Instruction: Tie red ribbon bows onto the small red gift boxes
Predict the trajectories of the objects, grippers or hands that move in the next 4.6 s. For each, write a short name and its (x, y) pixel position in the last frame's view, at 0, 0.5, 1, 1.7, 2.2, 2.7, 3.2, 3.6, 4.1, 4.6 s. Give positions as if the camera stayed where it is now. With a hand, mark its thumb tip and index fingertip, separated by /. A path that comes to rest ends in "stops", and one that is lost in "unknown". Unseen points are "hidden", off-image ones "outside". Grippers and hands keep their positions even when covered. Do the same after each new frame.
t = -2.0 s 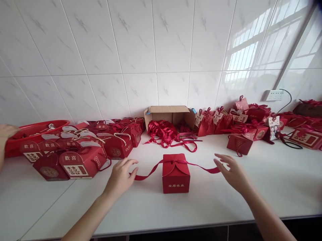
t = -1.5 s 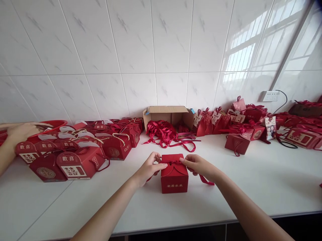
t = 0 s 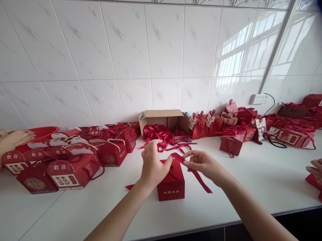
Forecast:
red satin ribbon: (176, 157) (170, 161) (173, 159) (170, 165) (164, 164) (170, 160) (168, 160) (168, 159) (169, 163) (170, 164)
left hand: (170, 155)/(165, 143) (162, 162)/(159, 154) (168, 158)/(170, 152) (162, 166)/(159, 174) (164, 157)/(163, 171) (171, 157)/(169, 155) (167, 162)/(164, 160) (167, 164)/(165, 162) (168, 162)/(166, 161) (168, 167)/(169, 166)
right hand: (182, 160)/(180, 159) (173, 163)/(172, 168) (176, 161)/(174, 160) (171, 161)/(170, 169) (169, 165)/(165, 170) (168, 161)/(170, 171) (170, 160)/(175, 162) (171, 162)/(170, 162) (169, 164)/(169, 172) (172, 163)/(168, 170)

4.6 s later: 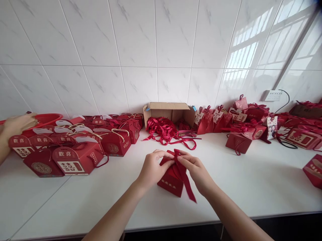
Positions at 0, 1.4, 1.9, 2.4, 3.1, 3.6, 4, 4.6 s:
red satin ribbon: (176, 158) (171, 164) (171, 165) (171, 166) stops
left hand: (174, 161)/(175, 160) (163, 155)/(169, 157) (169, 159)/(169, 160) (169, 167)/(167, 165) (177, 162)/(170, 168) (173, 167)/(169, 166) (175, 167)/(168, 167) (169, 165)/(171, 167)
right hand: (178, 157)/(174, 164) (187, 166)/(170, 170) stops

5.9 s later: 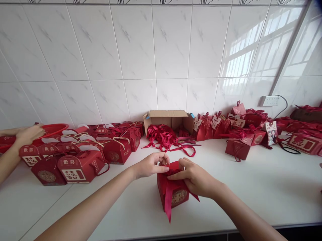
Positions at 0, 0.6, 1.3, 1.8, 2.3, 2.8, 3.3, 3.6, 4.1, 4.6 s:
red satin ribbon: (170, 173) (174, 167) (177, 173) (178, 170) (180, 171) (181, 171) (183, 173) (182, 169) (171, 171) (169, 172)
left hand: (171, 169)/(168, 166) (174, 164)/(172, 167) (175, 171)/(172, 174) (177, 168)/(175, 172) (179, 173)/(175, 176) (180, 171)/(176, 173) (181, 173)/(176, 178) (180, 167)/(178, 168) (169, 150)/(171, 163) (167, 150)/(168, 159)
right hand: (183, 175)/(166, 179) (179, 167)/(175, 163) (182, 164)/(183, 162) (182, 164)/(183, 165) (186, 158)/(192, 163) (187, 160)/(191, 163) (187, 158)/(196, 163) (192, 157)/(191, 159) (173, 171)/(175, 172) (174, 172)/(175, 176)

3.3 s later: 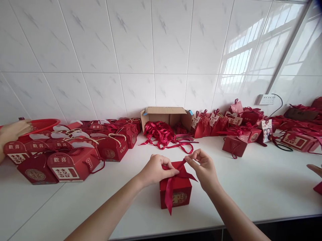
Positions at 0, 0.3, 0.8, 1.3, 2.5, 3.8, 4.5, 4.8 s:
small red gift box with gold lettering: (176, 187) (175, 186) (175, 185) (173, 186) (213, 133) stops
red satin ribbon: (180, 170) (180, 167) (168, 168) (167, 169) (216, 128) stops
red gift box with gold rope handle: (113, 149) (113, 149) (113, 149) (113, 149) (113, 149) (142, 154) (147, 156) (148, 156)
red satin ribbon: hidden hidden hidden hidden (180, 147) (182, 150) (182, 156) (193, 157)
left hand: (180, 171)/(174, 176) (178, 165)/(176, 165) (168, 147)/(170, 160) (165, 147)/(166, 157) (141, 159)/(139, 152) (136, 154)/(138, 150) (141, 154)/(140, 144) (142, 154)/(142, 145)
right hand: (186, 156)/(195, 161) (191, 155)/(190, 156) (171, 169)/(173, 170) (172, 170)/(173, 173) (185, 156)/(184, 153) (190, 153)/(187, 151) (188, 153)/(186, 149) (176, 159)/(174, 160)

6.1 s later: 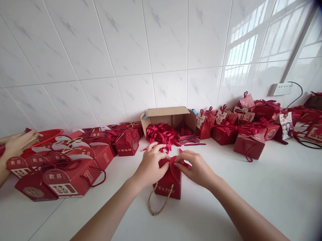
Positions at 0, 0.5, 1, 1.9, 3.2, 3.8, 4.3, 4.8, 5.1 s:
red satin ribbon: (180, 157) (179, 147) (194, 149) (177, 170) (158, 168) (166, 163) (169, 163) (170, 163) (171, 168)
left hand: (168, 163)/(172, 162) (142, 145)/(133, 122) outside (151, 166)/(148, 164) (144, 167)/(145, 164) (160, 168)/(159, 163) (156, 163)/(159, 159) (162, 164)/(160, 164) (159, 170)/(155, 172)
right hand: (177, 164)/(175, 167) (179, 142)/(179, 144) (223, 114)/(223, 114) (162, 161)/(166, 169) unknown

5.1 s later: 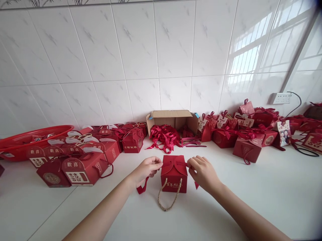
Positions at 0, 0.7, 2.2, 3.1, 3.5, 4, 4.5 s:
red satin ribbon: (175, 163) (174, 160) (171, 152) (170, 125) (169, 125) (169, 129) (172, 160)
left hand: (164, 164)/(160, 166) (152, 179)/(156, 179) (141, 126)/(145, 126) (168, 112)/(170, 122) (168, 120)/(168, 118) (165, 119)/(168, 115) (131, 153)/(129, 144)
right hand: (195, 166)/(191, 169) (197, 181)/(196, 181) (202, 124)/(201, 127) (180, 112)/(180, 116) (176, 118)/(170, 122) (177, 126)/(169, 124) (220, 158)/(217, 161)

